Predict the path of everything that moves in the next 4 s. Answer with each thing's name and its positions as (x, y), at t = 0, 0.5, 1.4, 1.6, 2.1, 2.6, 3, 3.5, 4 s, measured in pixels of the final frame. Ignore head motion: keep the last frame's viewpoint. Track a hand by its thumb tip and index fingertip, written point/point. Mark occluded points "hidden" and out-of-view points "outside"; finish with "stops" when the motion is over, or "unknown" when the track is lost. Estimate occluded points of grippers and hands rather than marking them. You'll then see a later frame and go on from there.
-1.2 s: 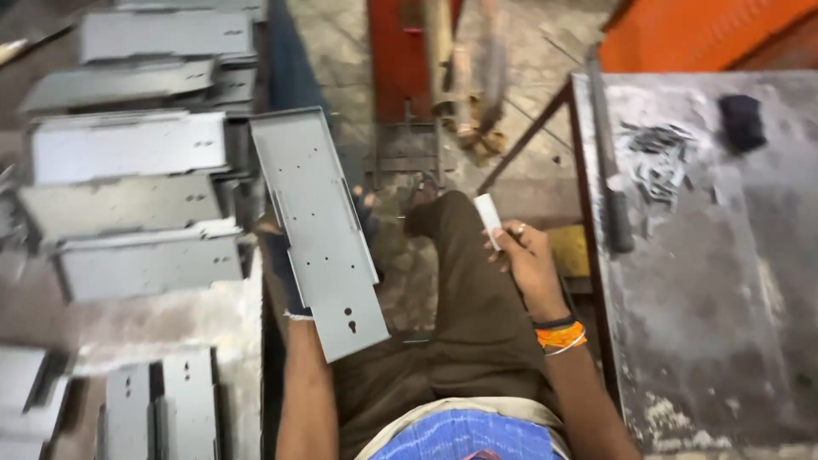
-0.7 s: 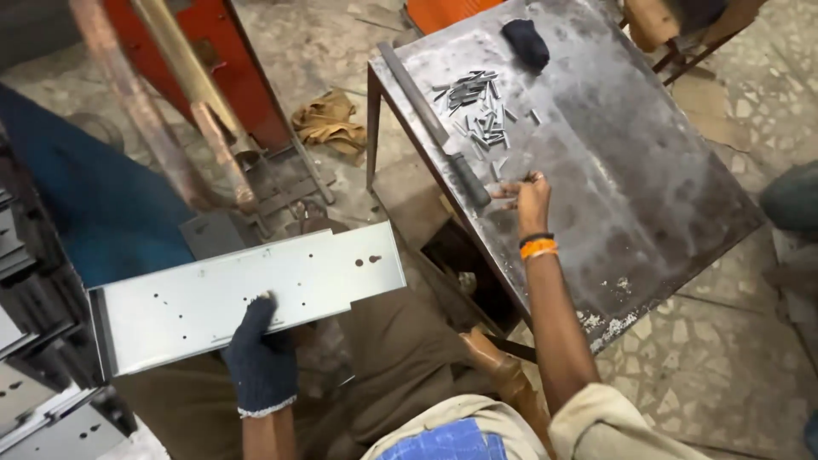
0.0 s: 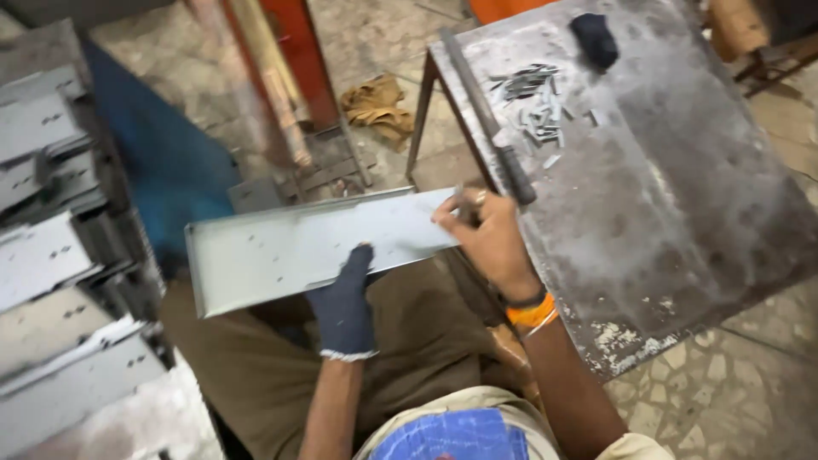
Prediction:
long grey perforated metal panel: (326, 247) (307, 264) (307, 270) (292, 282) (294, 280) (283, 282) (253, 294) (232, 305) (142, 309)
small flat metal plate: (463, 207) (369, 237) (338, 270) (347, 261) (325, 280) (378, 240) (414, 228) (389, 236) (330, 233)
small metal pin: (436, 214) (366, 245) (345, 244) (355, 231) (337, 250) (391, 201) (421, 178) (396, 188) (359, 178)
left hand: (363, 257)/(354, 243) (337, 292)/(340, 268) (337, 305)/(341, 275) (327, 285)/(318, 273) (325, 305)/(328, 279) (322, 324)/(325, 281) (301, 320)/(292, 291) (282, 326)/(272, 304) (256, 296)/(251, 273)
right hand: (442, 209)/(444, 208) (360, 245)/(369, 228) (350, 277)/(345, 265) (361, 270)/(362, 257) (343, 288)/(334, 277) (381, 245)/(379, 235) (406, 222)/(414, 205) (378, 234)/(384, 215) (319, 219)/(320, 196)

